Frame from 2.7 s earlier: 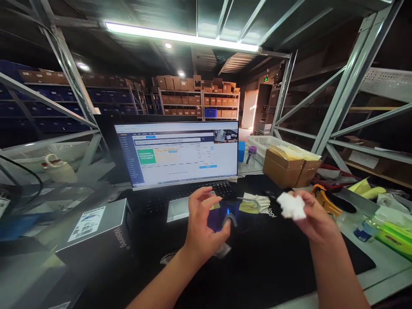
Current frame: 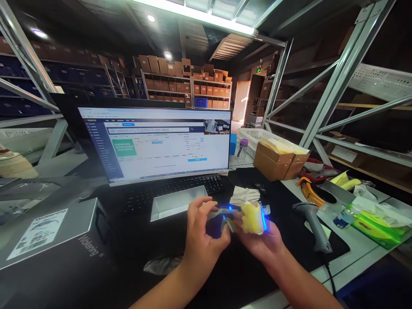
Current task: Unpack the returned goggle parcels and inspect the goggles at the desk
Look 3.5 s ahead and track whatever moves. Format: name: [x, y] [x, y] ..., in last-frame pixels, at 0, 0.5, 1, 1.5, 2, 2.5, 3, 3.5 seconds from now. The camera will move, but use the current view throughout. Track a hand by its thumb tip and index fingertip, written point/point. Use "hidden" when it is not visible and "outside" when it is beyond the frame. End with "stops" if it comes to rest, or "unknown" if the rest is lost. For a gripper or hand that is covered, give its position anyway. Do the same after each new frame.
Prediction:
tinted goggle lens: [234, 219] [239, 221] [230, 218] [230, 217] [222, 208] [226, 214] [219, 212] [212, 218]
crumpled white tissue: [252, 218] [260, 213] [249, 216] [253, 216] [264, 239] [227, 218] [228, 208] [224, 204]
left hand: [221, 222]/[218, 206] [223, 225]/[222, 209] [216, 217]/[213, 202] [215, 218]/[210, 204] [208, 210]/[203, 196] [220, 216]/[213, 204] [215, 217]/[212, 204] [216, 217]/[212, 205]
right hand: [256, 212]/[249, 207] [260, 207]/[254, 204] [251, 219]/[245, 209] [257, 223]/[247, 208] [267, 235]/[266, 232] [228, 231]/[216, 227] [224, 218]/[212, 215] [218, 219]/[204, 215]

